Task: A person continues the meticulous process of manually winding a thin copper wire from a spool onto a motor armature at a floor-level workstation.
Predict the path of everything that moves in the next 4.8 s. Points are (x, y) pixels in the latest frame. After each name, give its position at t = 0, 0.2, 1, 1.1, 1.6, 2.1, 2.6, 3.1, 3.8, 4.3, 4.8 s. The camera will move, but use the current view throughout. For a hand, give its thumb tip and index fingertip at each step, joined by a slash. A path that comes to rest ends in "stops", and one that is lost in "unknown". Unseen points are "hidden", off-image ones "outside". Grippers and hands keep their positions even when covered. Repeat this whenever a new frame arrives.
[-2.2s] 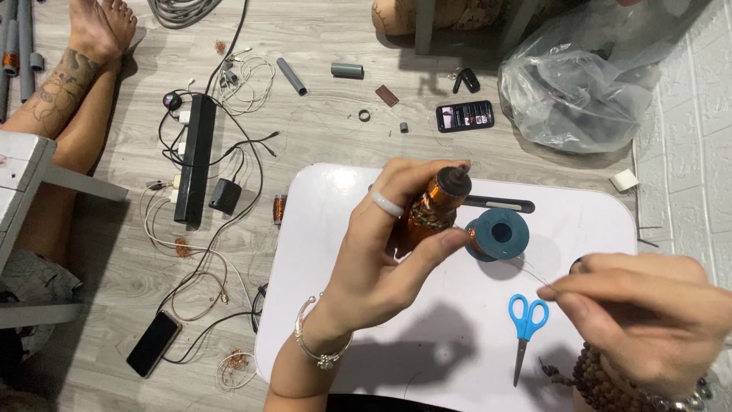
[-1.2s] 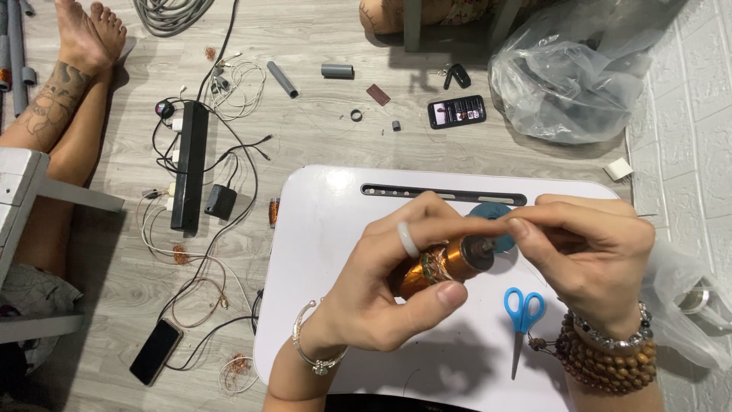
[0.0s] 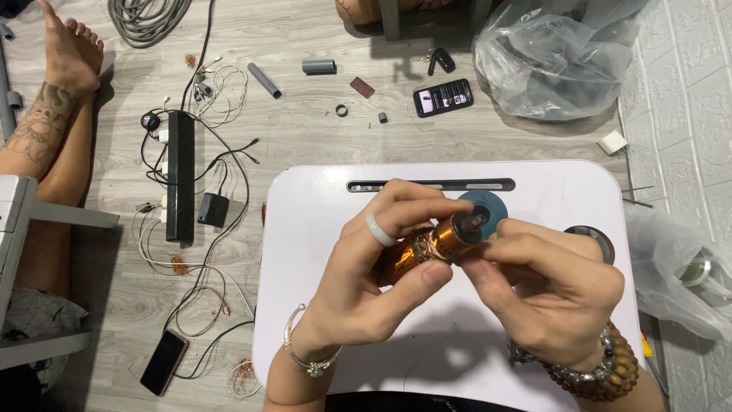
copper-wound motor armature: (428, 246) (422, 255) (410, 256) (410, 256) (425, 250) (441, 232) (426, 238) (427, 237) (435, 252) (452, 238) (440, 240)
left hand: (444, 264)/(461, 206) (441, 275)/(464, 217) (426, 267)/(455, 232) (426, 269)/(452, 234) (433, 262)/(470, 220) (426, 229)/(464, 197) (428, 247)/(463, 207) (429, 239)/(468, 202) (443, 269)/(480, 199) (429, 239)/(467, 203) (440, 258)/(479, 202)
right hand: (468, 257)/(475, 259) (466, 255)/(476, 261) (454, 260)/(466, 262) (452, 261)/(464, 264) (464, 254)/(473, 254) (468, 239)/(475, 239) (453, 243)/(467, 246) (461, 253)/(466, 250) (473, 252)/(478, 249) (475, 247)/(491, 241) (472, 245)/(482, 245)

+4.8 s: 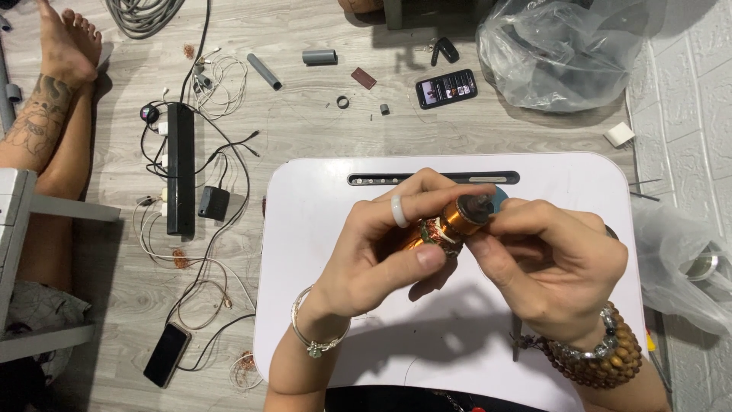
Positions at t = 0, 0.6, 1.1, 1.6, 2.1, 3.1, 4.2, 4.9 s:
copper-wound motor armature: (441, 230) (438, 222) (437, 230) (427, 215) (447, 232) (317, 168) (285, 170) (212, 85)
left hand: (442, 248)/(482, 191) (459, 249)/(477, 174) (462, 255)/(480, 183) (448, 239)/(458, 169) (451, 254)/(466, 199) (338, 178)/(307, 132) (305, 180)/(284, 155) (231, 93)/(213, 81)
right hand: (475, 235)/(485, 235) (479, 235)/(487, 232) (481, 234)/(490, 231) (482, 237)/(486, 232) (540, 174)/(541, 169) (517, 181)/(511, 189) (489, 246)/(479, 251) (518, 211)/(515, 190)

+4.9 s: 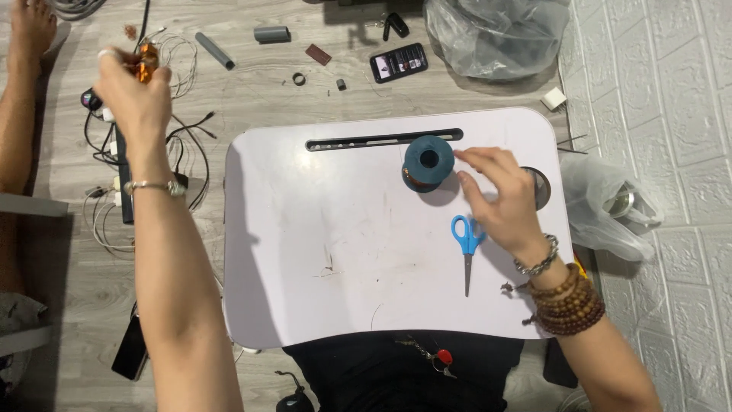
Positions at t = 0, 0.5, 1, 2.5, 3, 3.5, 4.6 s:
copper-wound motor armature: (145, 64) (211, 123) (276, 172) (177, 198) (144, 179) (173, 166) (214, 230)
teal spool of copper wire: (427, 162) (406, 168) (405, 171) (405, 171) (411, 191) (396, 198) (416, 207)
left hand: (168, 73)/(146, 60) (231, 134)/(209, 121) (282, 183)/(269, 174) (194, 200)/(177, 192) (157, 180)/(139, 176) (191, 168)/(167, 158) (237, 236)/(220, 220)
right hand: (461, 174)/(458, 154) (417, 150)/(398, 149) (472, 177)/(467, 171) (424, 245)/(407, 233) (452, 202)/(427, 190) (442, 202)/(415, 195) (436, 257)/(427, 246)

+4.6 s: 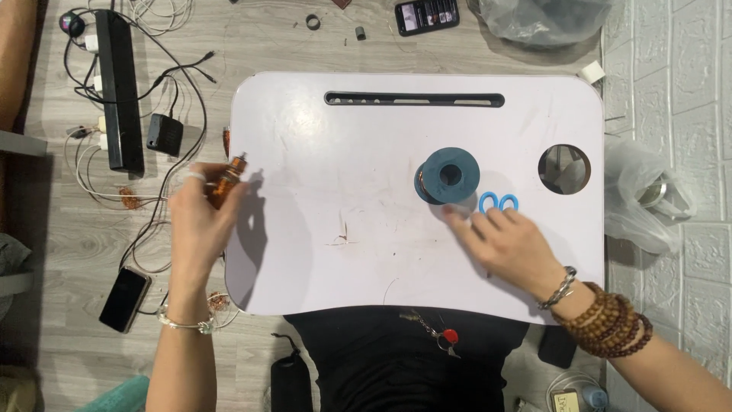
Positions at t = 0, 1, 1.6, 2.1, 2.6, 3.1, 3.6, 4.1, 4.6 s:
copper-wound motor armature: (225, 183) (268, 184) (287, 197) (319, 204) (334, 203) (334, 211) (343, 231) (348, 221) (342, 228)
teal spool of copper wire: (447, 177) (458, 176) (447, 183) (438, 185) (417, 212) (413, 216) (409, 229) (404, 215) (395, 228)
left hand: (251, 192)/(232, 173) (288, 187)/(277, 192) (304, 211)/(291, 198) (326, 217)/(308, 206) (341, 226)/(327, 194) (347, 219)/(337, 194) (356, 247)/(345, 228) (366, 242)/(355, 210) (354, 238)/(353, 215)
right hand: (464, 233)/(455, 220) (467, 179)/(474, 180) (454, 183)/(482, 206) (435, 213)/(441, 195) (415, 219)/(430, 221) (411, 239)/(420, 235) (412, 235)/(433, 243) (395, 241)/(408, 226) (418, 259)/(402, 239)

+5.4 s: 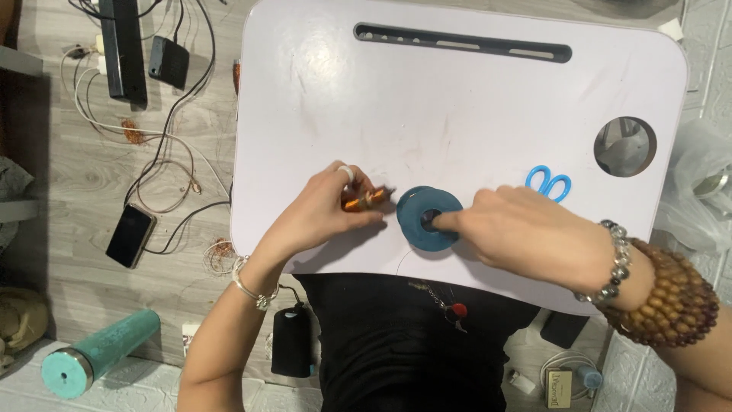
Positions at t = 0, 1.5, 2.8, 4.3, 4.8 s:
copper-wound motor armature: (366, 200) (370, 193) (394, 189) (379, 167) (367, 157)
teal spool of copper wire: (429, 217) (436, 191) (456, 195) (450, 203) (450, 204)
left hand: (381, 218)/(368, 200) (380, 208)/(348, 178) (397, 209)/(381, 173) (378, 180)/(367, 161) (384, 183)/(354, 143)
right hand: (478, 229)/(441, 227) (421, 214)/(461, 210) (445, 220)/(480, 209) (438, 237)/(463, 221) (443, 239)/(466, 229)

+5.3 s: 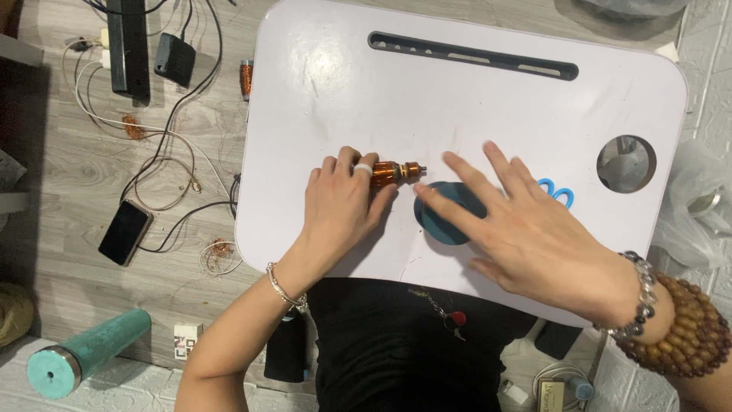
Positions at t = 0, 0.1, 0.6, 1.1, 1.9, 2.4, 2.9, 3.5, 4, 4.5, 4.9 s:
copper-wound motor armature: (391, 173) (393, 176) (398, 186) (401, 197) (397, 198) (401, 206) (402, 209) (400, 204) stops
teal spool of copper wire: (448, 213) (447, 210) (435, 211) (439, 212) (443, 209) (441, 210) (441, 211) (447, 211) (447, 212) (458, 203) (469, 199)
left hand: (393, 187)/(373, 160) (396, 191)/(374, 170) (408, 204)/(385, 163) (405, 210)/(385, 191) (399, 213)/(380, 182) (406, 221)/(383, 194) (408, 223)/(392, 182) (414, 225)/(388, 181) (409, 218)/(387, 198) (407, 215)/(390, 193) (407, 209)/(411, 196)
right hand: (466, 271)/(420, 186) (436, 265)/(437, 176) (427, 241)/(433, 181) (434, 240)/(414, 197) (424, 253)/(432, 181) (439, 238)/(423, 204) (437, 234)/(420, 195) (446, 247)/(423, 192) (432, 239)/(444, 176) (441, 238)/(456, 170) (454, 232)/(461, 170)

